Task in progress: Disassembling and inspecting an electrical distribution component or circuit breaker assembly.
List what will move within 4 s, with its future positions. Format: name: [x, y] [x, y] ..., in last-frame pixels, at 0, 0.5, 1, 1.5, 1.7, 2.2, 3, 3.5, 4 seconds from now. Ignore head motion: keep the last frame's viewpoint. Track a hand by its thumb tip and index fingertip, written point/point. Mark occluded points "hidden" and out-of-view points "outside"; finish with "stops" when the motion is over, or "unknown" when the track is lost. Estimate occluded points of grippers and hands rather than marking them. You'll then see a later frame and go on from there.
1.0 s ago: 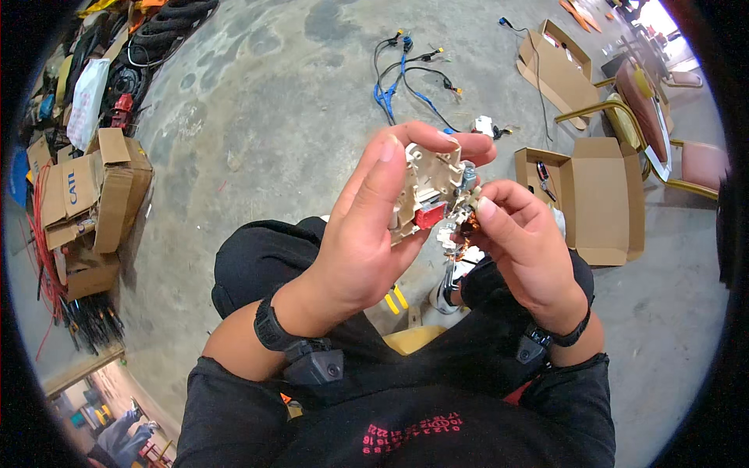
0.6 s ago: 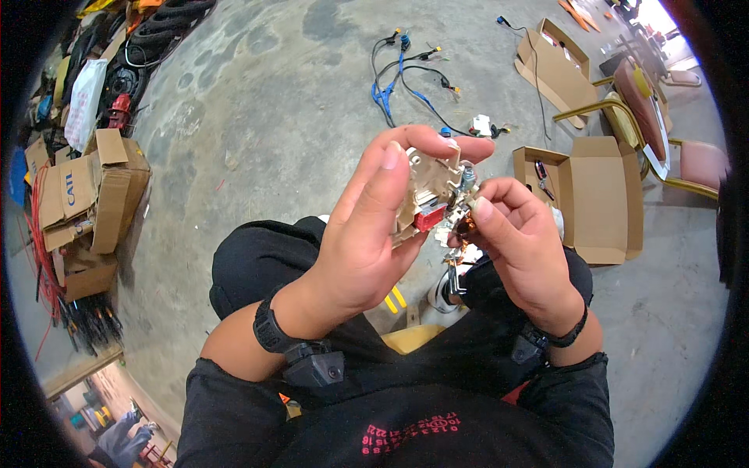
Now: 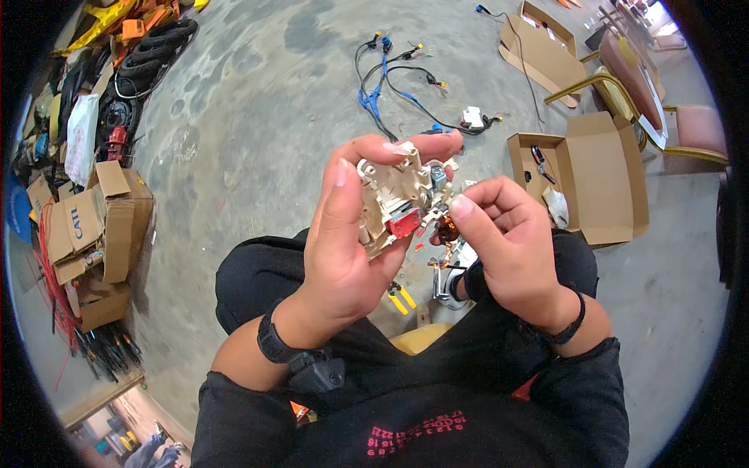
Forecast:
cream circuit breaker housing with red part: [394, 197] [398, 200] [406, 206] [400, 208] [406, 208] [408, 211] [398, 201] [392, 195] [393, 193]
left hand: [328, 164]/[401, 153] [326, 168]/[397, 161] [342, 201]/[411, 177] [339, 214]/[412, 177] [351, 223]/[417, 181] [344, 213]/[421, 182] [335, 157]/[403, 148] [342, 149]/[392, 141] [334, 141]/[404, 133]
right hand: [452, 207]/[449, 203] [456, 199]/[447, 202] [453, 202]/[443, 201] [450, 212]/[446, 206] [454, 209]/[443, 205] [460, 201]/[444, 213] [454, 196]/[444, 192] [442, 196]/[417, 205] [447, 204]/[426, 197]

